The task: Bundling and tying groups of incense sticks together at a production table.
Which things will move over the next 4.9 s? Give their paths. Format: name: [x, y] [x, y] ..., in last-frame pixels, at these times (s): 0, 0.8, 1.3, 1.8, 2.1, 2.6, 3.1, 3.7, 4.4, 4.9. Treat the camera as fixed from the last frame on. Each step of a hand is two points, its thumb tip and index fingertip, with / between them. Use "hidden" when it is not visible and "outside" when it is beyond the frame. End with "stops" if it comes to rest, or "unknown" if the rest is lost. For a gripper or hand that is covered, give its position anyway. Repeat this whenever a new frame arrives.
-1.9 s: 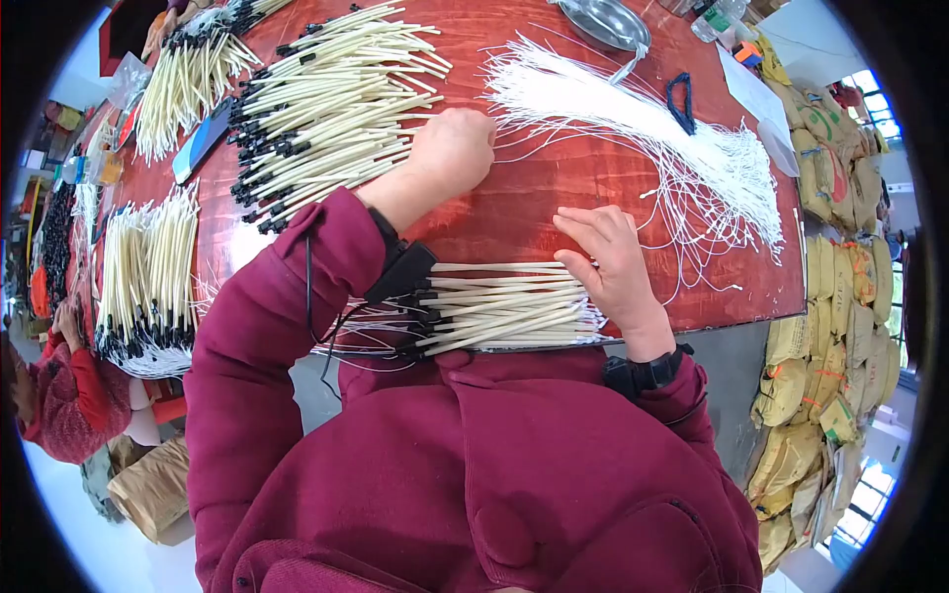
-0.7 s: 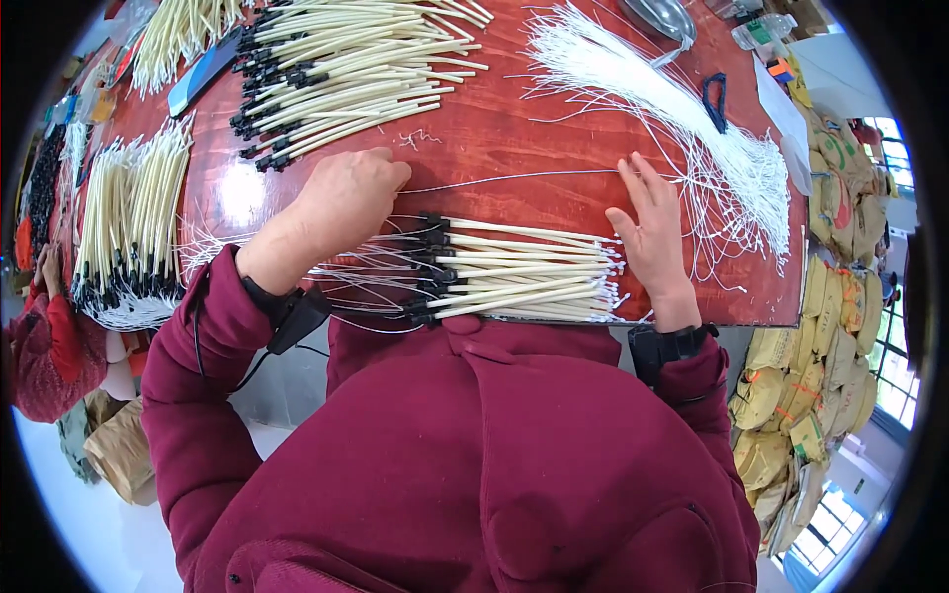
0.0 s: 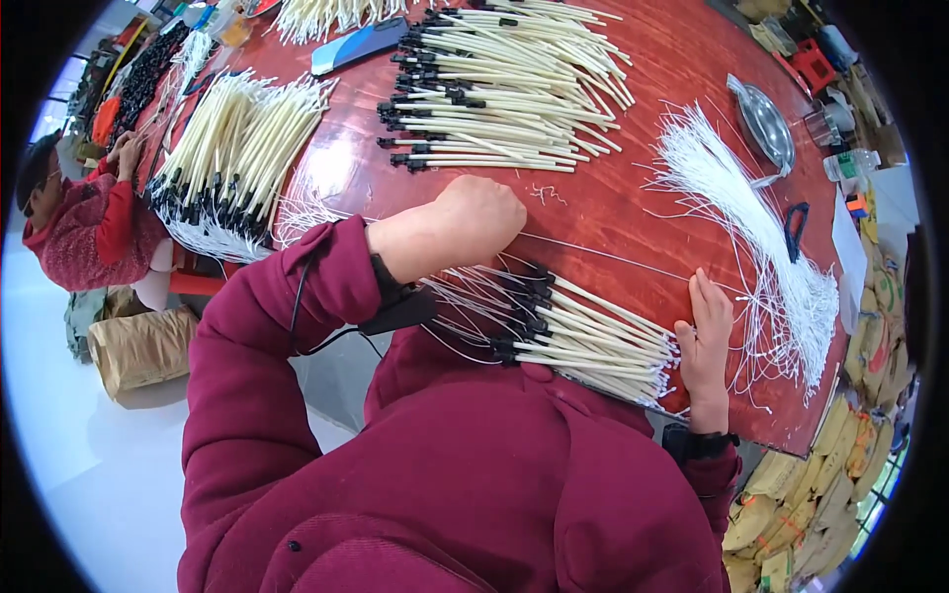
white string: [623, 259] [615, 257] [618, 257] [617, 257] [607, 249] [607, 251] [608, 249] [665, 264] [499, 209] [398, 264]
cream stick with black tip: hidden hidden hidden [526, 131] [394, 185] [402, 219] [409, 217] [576, 234] [568, 230] [586, 340]
left hand: [485, 236]/[483, 227] [594, 124]/[591, 121] [599, 130]/[595, 125] [594, 137]/[598, 127] [440, 183]/[440, 173] [448, 220]/[451, 212] [457, 219]/[460, 213] [605, 264]/[611, 257] [505, 211]/[505, 199] [282, 202]/[278, 195]
right hand: [675, 320]/[693, 277] [677, 316]/[694, 276] [677, 315]/[696, 278] [671, 316]/[696, 277] [673, 312]/[696, 274] [670, 312]/[696, 275] [669, 311]/[695, 272] [661, 295]/[684, 247] [632, 259]/[636, 252] [644, 363]/[653, 348]

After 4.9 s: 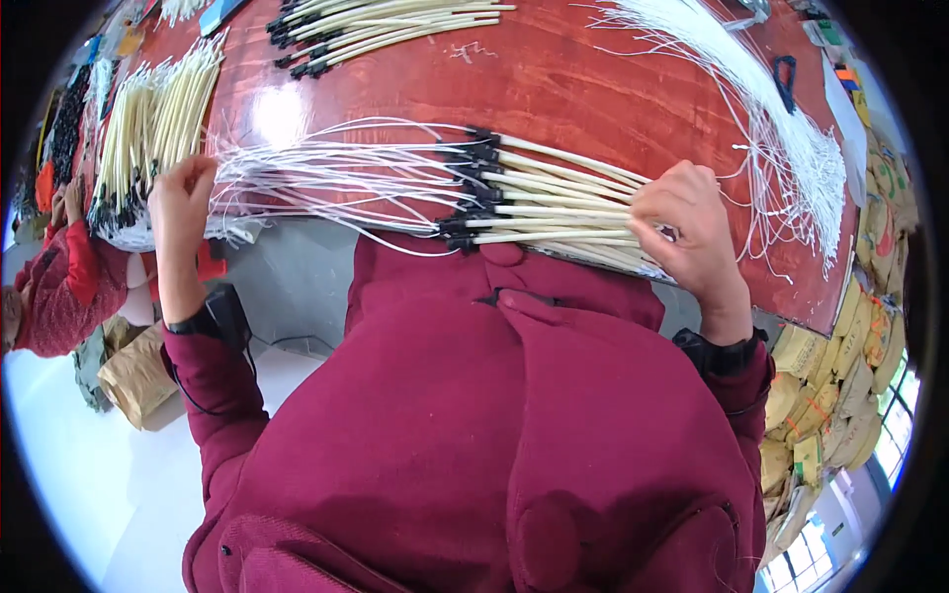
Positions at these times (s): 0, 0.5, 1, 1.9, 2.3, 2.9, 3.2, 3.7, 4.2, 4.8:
white string: hidden [649, 52] [603, 106] [576, 105] [578, 105] [583, 106] [568, 102] [565, 101] [568, 99] [570, 90]
cream stick with black tip: hidden hidden hidden hidden hidden [401, 40] [292, 117] [318, 115] [322, 114] [337, 106]
left hand: [203, 168]/[200, 164] [588, 54]/[580, 40] [428, 103]/[446, 86] [406, 17]/[407, 6] outside [474, 17]/[473, 15] [333, 101]/[339, 85] [357, 108]/[363, 95] [362, 109]/[367, 96] [374, 99]/[381, 83]
right hand: [637, 229]/[644, 209] [653, 171]/[668, 123] [672, 153]/[686, 111] [668, 170]/[675, 124] [667, 169]/[674, 125] [669, 164]/[676, 125] [669, 155]/[674, 117] [666, 159]/[674, 119] stops

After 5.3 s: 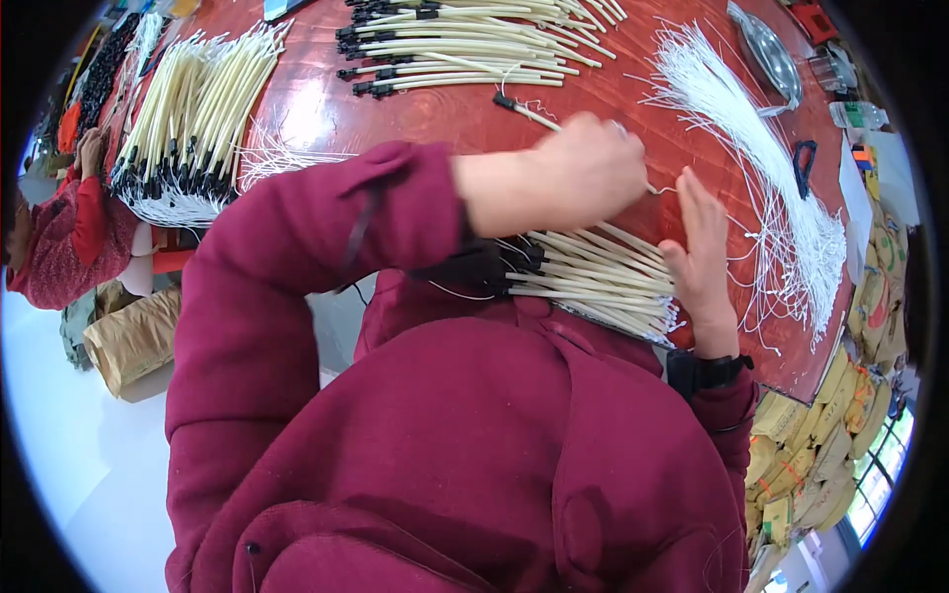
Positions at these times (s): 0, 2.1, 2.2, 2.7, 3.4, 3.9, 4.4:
white string: hidden hidden hidden hidden [739, 253] [673, 181] [635, 186]
left hand: [601, 181]/[611, 169] [551, 280]/[582, 204] [546, 282]/[579, 205] [664, 208]/[677, 190] [705, 237]/[700, 227] [565, 121]/[556, 122] [522, 137]/[511, 137]
right hand: [657, 242]/[677, 181] [690, 246]/[700, 232] [698, 242]/[707, 229] [703, 252]/[720, 229] [681, 278]/[714, 240] [722, 277]/[751, 235] [690, 270]/[693, 208]

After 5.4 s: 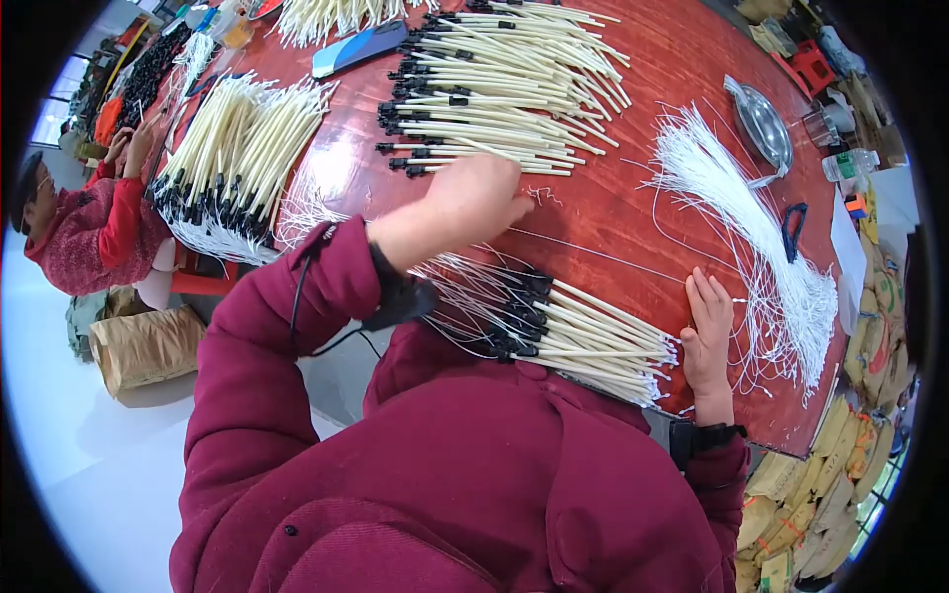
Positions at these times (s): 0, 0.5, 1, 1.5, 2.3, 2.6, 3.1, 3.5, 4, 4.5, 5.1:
white string: [623, 261] [621, 260] [621, 256] [618, 253] [628, 258] [603, 242] [551, 214] [501, 190] [438, 214] [428, 231] hidden
cream stick with black tip: hidden hidden [505, 159] [412, 207] [450, 212] [578, 229] [586, 236] [586, 234] [606, 261] [623, 261] [611, 291]
left hand: [517, 201]/[504, 191] [590, 116]/[590, 110] [571, 163]/[574, 156] [475, 219]/[480, 211] [513, 227]/[519, 221] [616, 278]/[622, 271] [505, 217]/[509, 189] [446, 145]/[447, 140] [330, 151]/[320, 129] [549, 246]/[547, 231] [630, 234]/[628, 223]
right hand: [682, 329]/[692, 278] [684, 326]/[692, 277] [683, 321]/[693, 275] [676, 319]/[691, 274] [668, 323]/[687, 274] [645, 326]/[664, 265] [641, 282]/[650, 256] [658, 267]/[662, 267] [672, 293]/[676, 294] [693, 292]/[701, 279] [669, 273]/[682, 243]

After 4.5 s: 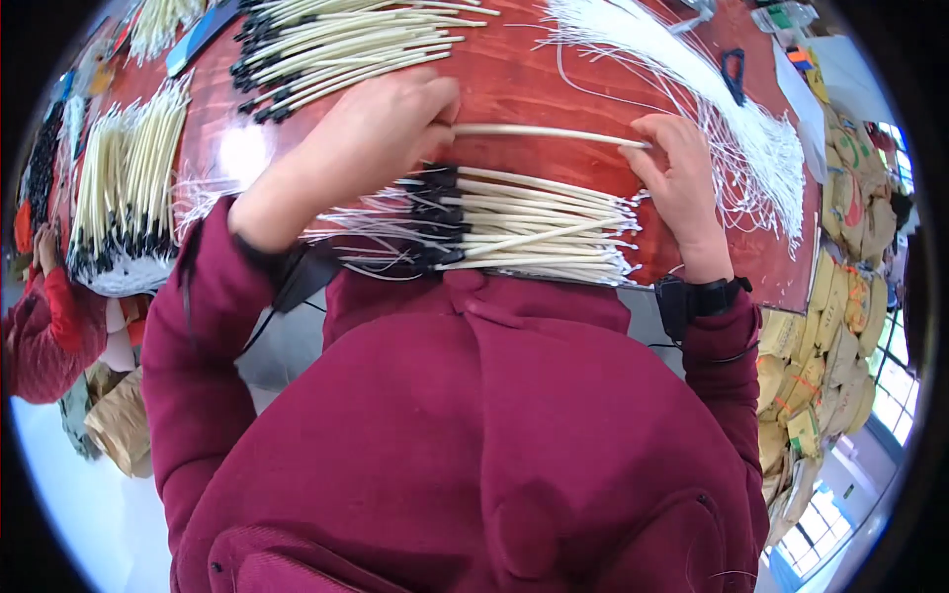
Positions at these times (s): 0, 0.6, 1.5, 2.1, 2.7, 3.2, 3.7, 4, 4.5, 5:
cream stick with black tip: [541, 132] [537, 168] hidden hidden hidden hidden hidden hidden hidden hidden
white string: [608, 98] [596, 98] [570, 124] [569, 118] [550, 119] [552, 120] [534, 116] [534, 114] [534, 115] [625, 100]
cream stick with black tip: hidden hidden hidden hidden hidden hidden [286, 132] [293, 145] [304, 141] [482, 109]
left hand: [444, 137]/[436, 122] [540, 101]/[535, 90] [419, 102]/[408, 103] [438, 114]/[436, 103] [383, 33]/[376, 19] [366, 21]/[370, 15] [347, 119]/[358, 104] [343, 131]/[355, 116] [359, 128]/[369, 115] [552, 131]/[547, 125]
right hand: [635, 149]/[640, 133] [601, 135]/[607, 100] [614, 173]/[615, 126] [617, 176]/[622, 124] [629, 175]/[635, 126] [628, 171]/[634, 126] [629, 164]/[633, 123] [626, 165]/[632, 124] [622, 169]/[632, 125] [581, 180]/[590, 114]

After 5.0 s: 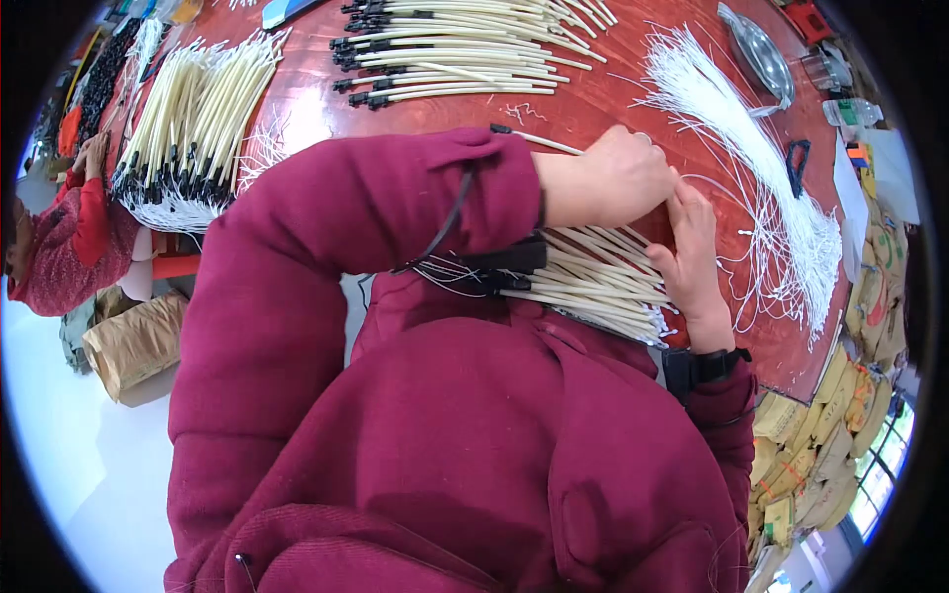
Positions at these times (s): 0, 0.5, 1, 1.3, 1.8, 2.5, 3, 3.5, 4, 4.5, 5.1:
white string: [704, 179] [727, 206] [470, 143] [377, 180] hidden hidden hidden hidden hidden hidden hidden
cream stick with black tip: [571, 150] [577, 151] [565, 166] [587, 251] hidden hidden hidden hidden hidden hidden hidden
white string: hidden hidden hidden hidden hidden [637, 167] [612, 169] [609, 169] [603, 162] hidden hidden
cream stick with black tip: hidden hidden hidden hidden hidden hidden hidden hidden [368, 133] [376, 138] [555, 145]
left hand: [630, 188]/[626, 180] [501, 121]/[495, 101] [479, 158]/[473, 138] [267, 144]/[261, 137] [573, 76]/[573, 56] [522, 122]/[512, 115] [481, 87]/[471, 77] [491, 49]/[497, 39] [431, 130]/[436, 122] [436, 142]/[440, 133] [612, 183]/[616, 180]
right hand: [647, 241]/[667, 180] [643, 192]/[645, 155] [640, 202]/[643, 188] [656, 275]/[661, 257] [689, 212]/[713, 174] [672, 230]/[690, 189] [682, 233]/[693, 194] [684, 229]/[695, 193] [686, 224]/[695, 191] unknown

